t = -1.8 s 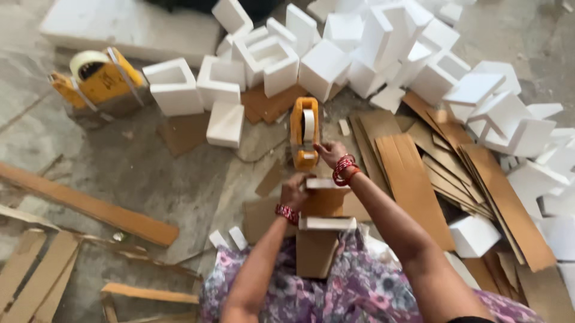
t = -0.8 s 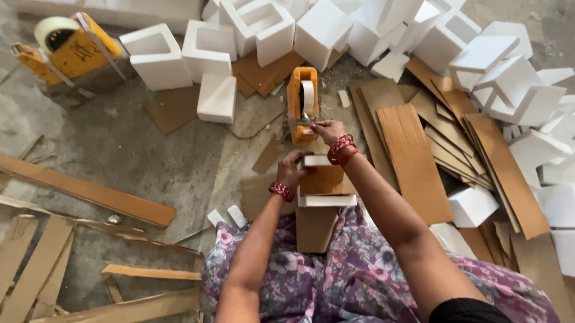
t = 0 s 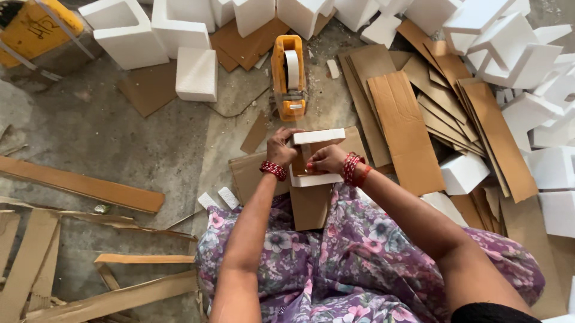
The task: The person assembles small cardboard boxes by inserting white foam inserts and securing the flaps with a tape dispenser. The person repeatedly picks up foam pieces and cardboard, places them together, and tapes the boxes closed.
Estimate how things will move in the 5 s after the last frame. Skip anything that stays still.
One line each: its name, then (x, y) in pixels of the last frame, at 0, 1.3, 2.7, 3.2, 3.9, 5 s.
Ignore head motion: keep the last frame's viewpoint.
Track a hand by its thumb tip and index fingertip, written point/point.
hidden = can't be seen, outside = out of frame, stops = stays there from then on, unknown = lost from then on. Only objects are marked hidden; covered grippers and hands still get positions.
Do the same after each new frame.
cardboard-lined white foam insert: (318, 160) (315, 165) (314, 167) (317, 165) (319, 162) (303, 155)
left hand: (294, 145)/(301, 132) (304, 154)/(295, 142) (304, 155)/(298, 135) (304, 153)/(296, 140) (302, 150)/(293, 133) (275, 151)/(283, 130)
right hand: (309, 165)/(311, 167) (294, 112)/(294, 117) (301, 141)/(305, 136) (310, 132)/(322, 137) (325, 147)/(317, 136) (323, 148)/(320, 118)

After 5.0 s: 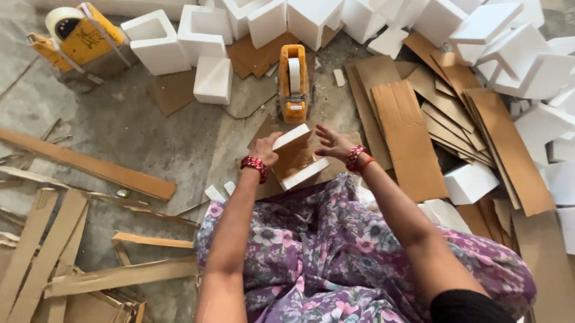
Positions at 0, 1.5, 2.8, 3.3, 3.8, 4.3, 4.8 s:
left hand: (271, 152)/(280, 133) (272, 152)/(265, 134) (282, 143)/(284, 130) (277, 146)/(287, 133) (275, 146)/(287, 132) (273, 151)/(287, 137) (274, 148)/(286, 138)
right hand: (317, 152)/(316, 124) (290, 145)/(287, 130) (292, 97)/(295, 104) (305, 161)/(305, 161) (301, 146)/(307, 141) (306, 119)/(304, 122) (292, 118)/(292, 122)

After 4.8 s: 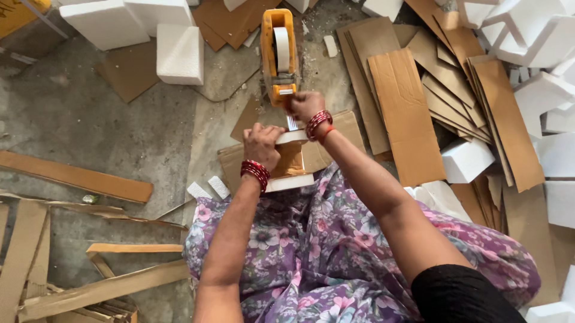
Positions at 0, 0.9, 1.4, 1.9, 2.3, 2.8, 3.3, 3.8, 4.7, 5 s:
cardboard-lined white foam insert: (289, 160) (290, 161) (296, 151) (307, 147) (309, 147) (312, 148) (309, 144) (308, 155) (306, 159) (310, 155)
left hand: (270, 143)/(284, 131) (271, 143)/(279, 134) (273, 136)/(269, 123) (290, 135)/(289, 115) (285, 136)/(290, 118) (289, 141)/(295, 121) (289, 132)/(287, 120) (294, 145)/(291, 129) (292, 145)/(288, 134) (289, 141)/(283, 132)
right hand: (288, 104)/(288, 108) (294, 147)/(295, 124) (319, 131)/(315, 94) (294, 91)/(297, 100) (302, 149)/(302, 151) (305, 150)/(305, 147) (302, 145)/(301, 140) (287, 98)/(285, 102) (282, 113)/(286, 117) (296, 129)/(302, 125)

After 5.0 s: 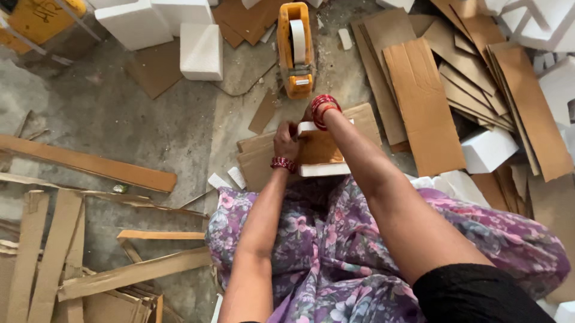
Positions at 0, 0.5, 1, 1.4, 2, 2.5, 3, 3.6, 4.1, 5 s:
cardboard-lined white foam insert: (322, 149) (322, 152) (330, 132) (319, 141) (314, 139) (317, 134) (321, 131) (318, 141) (321, 145) (322, 167)
left hand: (301, 134)/(295, 125) (311, 142)/(303, 126) (306, 131)/(294, 119) (305, 132)/(294, 113) (299, 127)/(293, 105) (301, 122)/(298, 105) (305, 127)/(305, 106) (302, 135)/(303, 115) (305, 141)/(301, 119) (321, 181)/(325, 181)
right hand: (308, 122)/(314, 119) (310, 115)/(310, 102) (348, 126)/(353, 110) (349, 179)/(331, 147) (301, 65)/(305, 71) (321, 142)/(324, 130) (309, 129)/(311, 121) (322, 116)/(320, 113) (304, 80)/(303, 86) (316, 122)/(324, 117)

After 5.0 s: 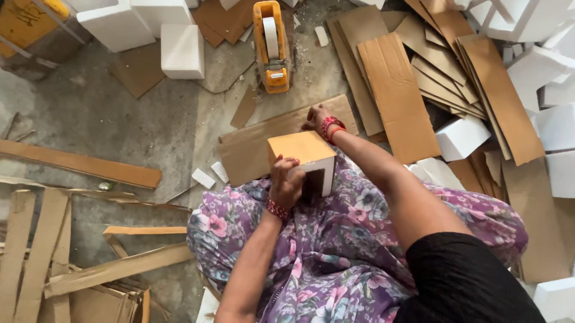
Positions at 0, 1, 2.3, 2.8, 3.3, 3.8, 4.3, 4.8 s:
white U-shaped foam insert: hidden hidden outside (324, 109) (310, 123) stops
tan cardboard strip: (265, 145) (265, 145) (289, 149) (274, 150) (261, 145) (256, 143) (261, 145) (263, 143)
left hand: (299, 175)/(302, 174) (288, 161)/(279, 145) (235, 164)/(221, 154) (241, 167)/(226, 164) (231, 153)/(219, 144) (219, 149)/(210, 140) (226, 155)/(218, 148) (235, 142)/(231, 142)
right hand: (297, 120)/(305, 115) (287, 152)/(285, 143) outside (302, 129)/(309, 114) (280, 136)/(296, 113) (275, 130)/(292, 115) stops

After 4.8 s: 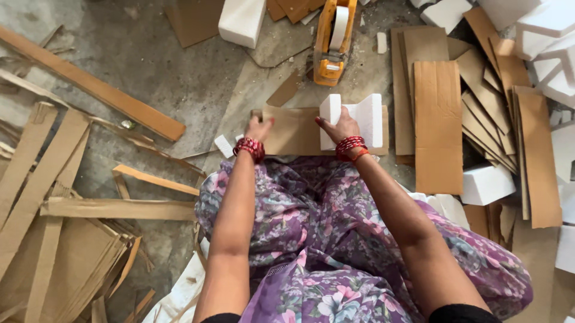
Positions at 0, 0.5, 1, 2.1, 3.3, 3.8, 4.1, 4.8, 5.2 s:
white U-shaped foam insert: (352, 121) (327, 126) (329, 127) (329, 122) (322, 121) (331, 124) (330, 120) (332, 119) (330, 123)
tan cardboard strip: (310, 130) (291, 132) (300, 130) (299, 123) (327, 150) hidden hidden hidden hidden
orange-brown cardboard strip: hidden hidden hidden hidden hidden (508, 130) (508, 130) (543, 95) (469, 153)
left hand: (272, 119)/(267, 119) (275, 117)/(279, 118) (308, 125)/(304, 113) (316, 132)/(303, 113) (309, 156)/(324, 99) (317, 158)/(330, 102) (317, 152)/(326, 99) (318, 150)/(330, 98) (319, 153)/(327, 102)
right hand: (318, 119)/(339, 110) (291, 125)/(312, 113) (308, 110)/(305, 112) (336, 141)/(355, 115) (340, 110)/(343, 78) (451, 146)/(507, 126) (401, 143)/(426, 123) (521, 116)/(518, 116) (496, 140)/(506, 128)

